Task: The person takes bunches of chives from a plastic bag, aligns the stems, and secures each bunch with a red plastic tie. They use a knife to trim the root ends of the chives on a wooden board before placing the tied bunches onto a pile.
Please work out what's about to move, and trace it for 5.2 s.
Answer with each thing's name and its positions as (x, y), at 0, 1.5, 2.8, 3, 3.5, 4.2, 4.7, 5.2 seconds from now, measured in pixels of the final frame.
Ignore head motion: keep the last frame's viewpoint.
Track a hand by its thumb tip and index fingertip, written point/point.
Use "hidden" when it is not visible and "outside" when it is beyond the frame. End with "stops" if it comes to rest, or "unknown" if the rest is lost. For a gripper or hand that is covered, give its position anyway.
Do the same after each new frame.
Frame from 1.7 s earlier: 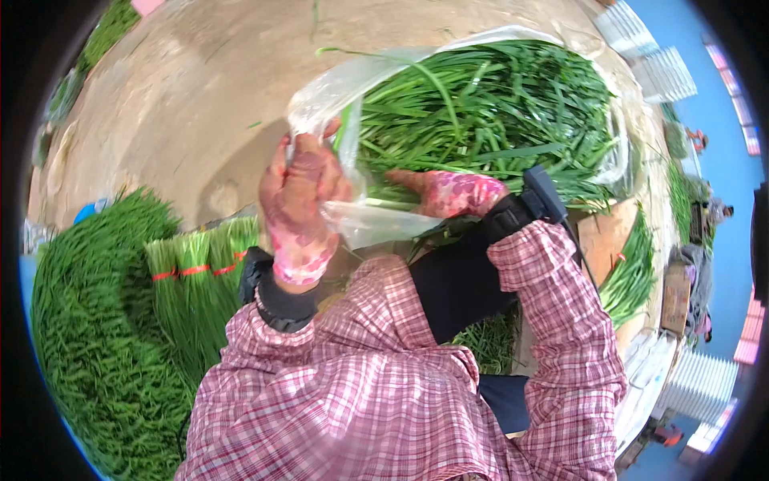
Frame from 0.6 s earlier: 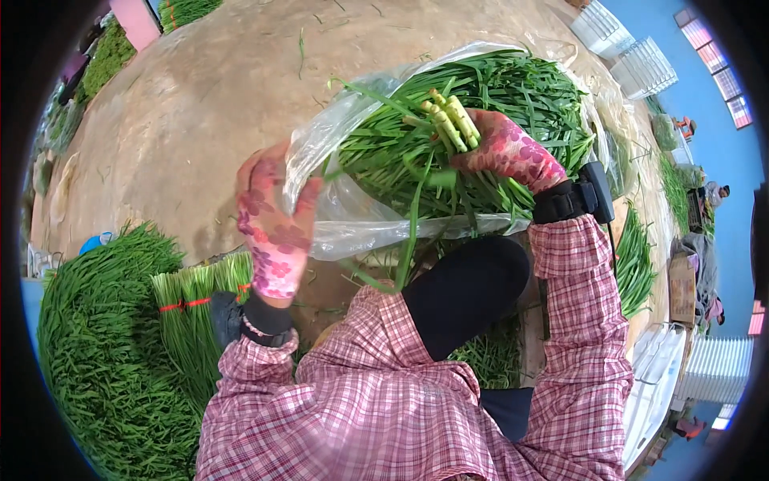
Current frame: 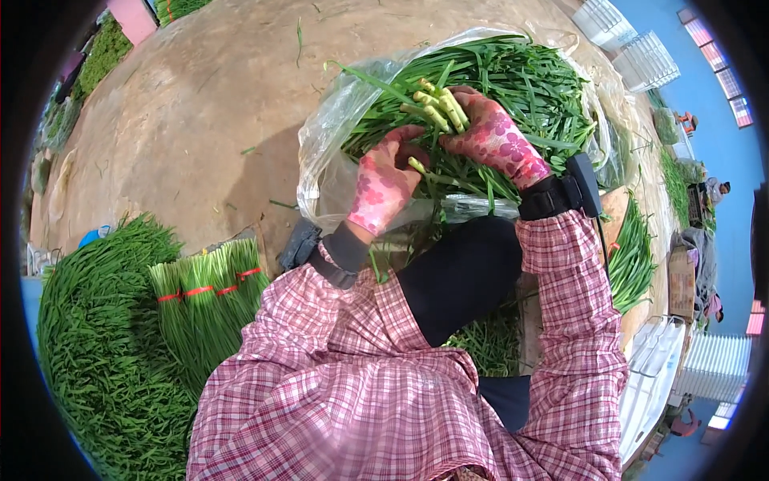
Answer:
bunch of green chives: (471, 147) (585, 145) (608, 116) (655, 112) (452, 82) (459, 94) (446, 76) (518, 68)
clear plastic bag of chives: (454, 130) (454, 130) (454, 130) (454, 130) (426, 109) (444, 117) (464, 107) (464, 107)
left hand: (410, 156)/(413, 130) (450, 139)/(450, 124) (486, 89)/(445, 39) (338, 117)/(310, 86) (281, 56)/(296, 60) (277, 84)/(284, 85) (347, 80)/(340, 66) (424, 161)/(413, 96)
right hand: (443, 142)/(435, 106) (601, 104)/(588, 74) (633, 80)/(631, 61) unknown

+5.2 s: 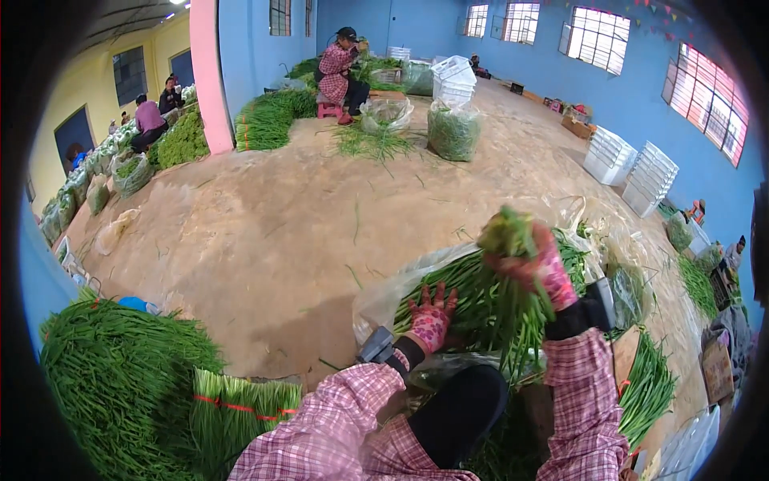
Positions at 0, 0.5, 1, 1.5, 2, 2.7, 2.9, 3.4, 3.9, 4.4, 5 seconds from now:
bunch of green chives: (517, 283) (666, 234) (666, 387) (574, 395) (645, 361) (695, 375) (684, 352) (648, 340) (553, 316) (519, 314) (513, 340)
left hand: (458, 344)/(451, 291) (455, 337)/(449, 291) (542, 363)/(614, 395) (562, 421)/(573, 427) (603, 438)/(627, 384) (620, 413)/(640, 389) (659, 395)/(680, 345) (626, 384)/(634, 359) (576, 333)/(570, 311) (546, 320)/(537, 297) (537, 360)/(537, 328)
right hand: (495, 264)/(495, 221) (741, 159)/(731, 145) (654, 397)/(672, 332) (521, 446)/(524, 424) (623, 430)/(617, 404) (651, 408)/(646, 392) (683, 359)/(686, 337) (642, 365)/(635, 349) (584, 403)/(591, 394) (571, 414)/(589, 400) (583, 415)/(582, 411)

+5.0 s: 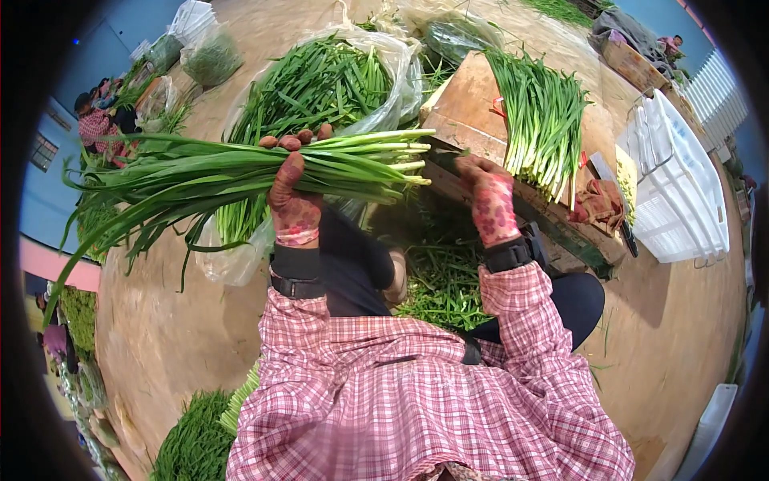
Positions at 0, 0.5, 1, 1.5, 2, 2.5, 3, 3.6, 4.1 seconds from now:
bunch of green chives: (252, 172) (258, 179) (287, 159) (272, 133) (288, 142) (288, 142) (359, 91) (460, 136) (464, 140)
left hand: (299, 162)/(270, 139) (323, 179)/(294, 151) (356, 170)/(337, 140) (263, 112)/(274, 102) (301, 118)/(308, 111) (318, 124)/(323, 118) (419, 123)/(423, 120) (454, 166)/(484, 175) (473, 183)/(490, 186)
right hand: (459, 161)/(455, 159) (463, 165)/(461, 171) (454, 164)/(451, 170) (480, 202)/(483, 191) (446, 172)/(442, 173) (440, 207)/(459, 171) (429, 198)/(445, 158) (486, 183)/(471, 200) (493, 194)/(496, 192)

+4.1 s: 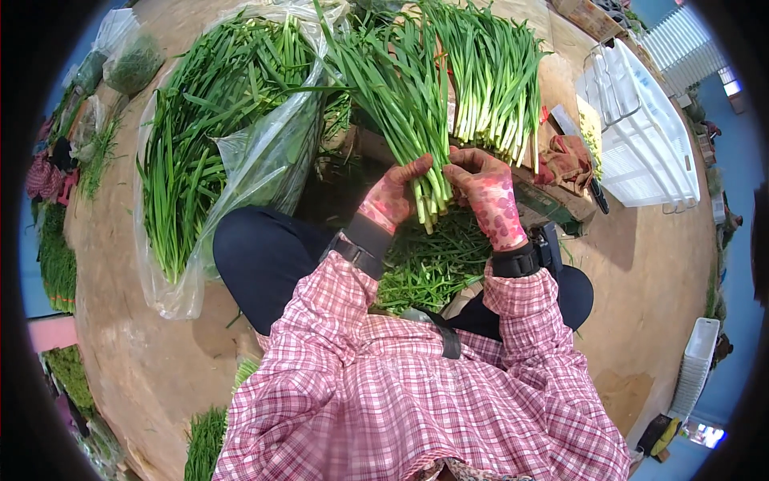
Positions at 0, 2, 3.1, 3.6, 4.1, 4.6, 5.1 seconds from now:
bunch of green chives: (406, 108) (398, 118) (393, 119) (399, 115) (399, 119) (401, 128) (406, 127)
left hand: (421, 157)/(442, 155) (419, 186)/(426, 172) (421, 186)/(426, 180) (421, 192)/(425, 179) (421, 195)/(423, 179) (407, 169)/(429, 170) (406, 163)/(435, 163)
right hand: (446, 168)/(450, 164) (450, 133)/(447, 125) (557, 162)/(547, 147) (458, 81)/(458, 82) (435, 115)/(441, 111) (474, 180)/(472, 181) (441, 216)/(440, 205)

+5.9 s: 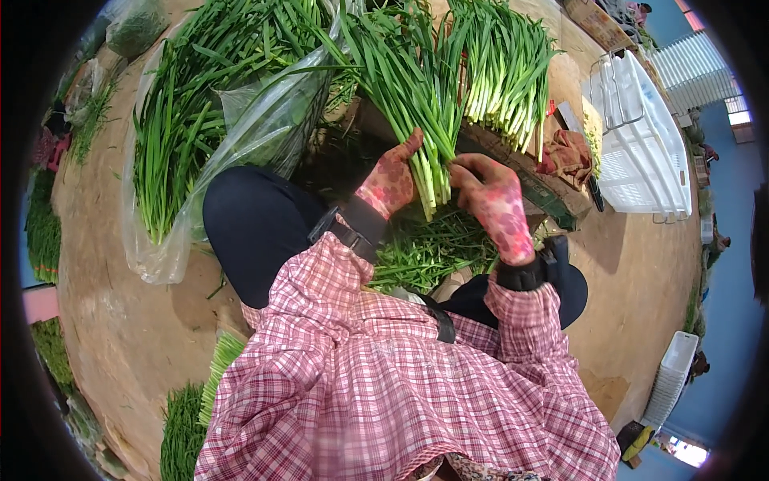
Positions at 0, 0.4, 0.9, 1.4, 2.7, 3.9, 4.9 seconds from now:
bunch of green chives: (418, 99) (413, 92) (410, 89) (417, 94) (404, 98) (426, 6) (396, 80)
left hand: (413, 133)/(441, 142) (422, 141)/(442, 149) (425, 166)/(434, 159) (425, 156)/(448, 151) (420, 154)/(430, 156) (458, 76)/(456, 67) (417, 125)/(442, 121)
right hand: (450, 171)/(452, 170) (441, 168)/(447, 164) (432, 186)/(435, 187) (451, 178)/(457, 177) (458, 229)/(475, 230) (479, 38)/(481, 23) (431, 148)/(441, 150)

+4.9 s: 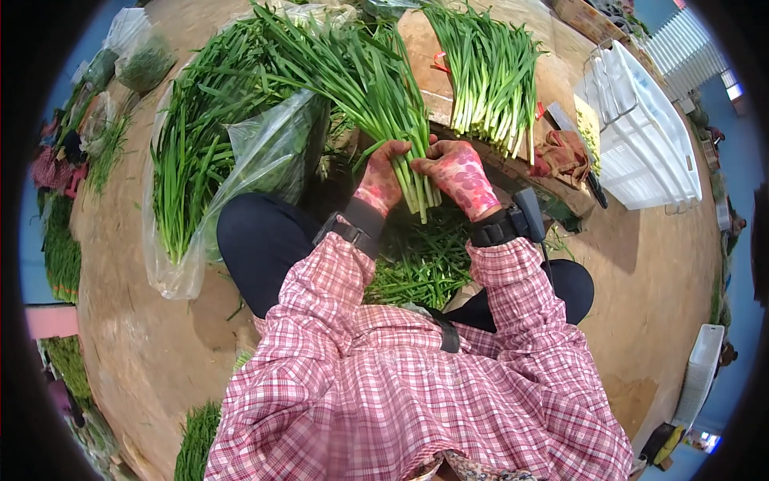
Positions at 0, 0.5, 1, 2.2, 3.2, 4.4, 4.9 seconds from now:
bunch of green chives: (379, 102) (370, 101) (362, 88) (366, 99) (363, 95) (410, 102) (403, 112)
left hand: (402, 142)/(427, 136) (397, 153)/(415, 152) (382, 121)/(404, 116) (390, 130)/(412, 130) (402, 131)/(410, 134) (417, 131)/(458, 150) (419, 160)/(438, 149)
right hand: (419, 163)/(430, 164) (440, 141)/(442, 147) (457, 197)/(464, 196) (434, 180)/(436, 165) (435, 277)/(433, 276) (451, 184)/(412, 178) (422, 199)/(427, 220)

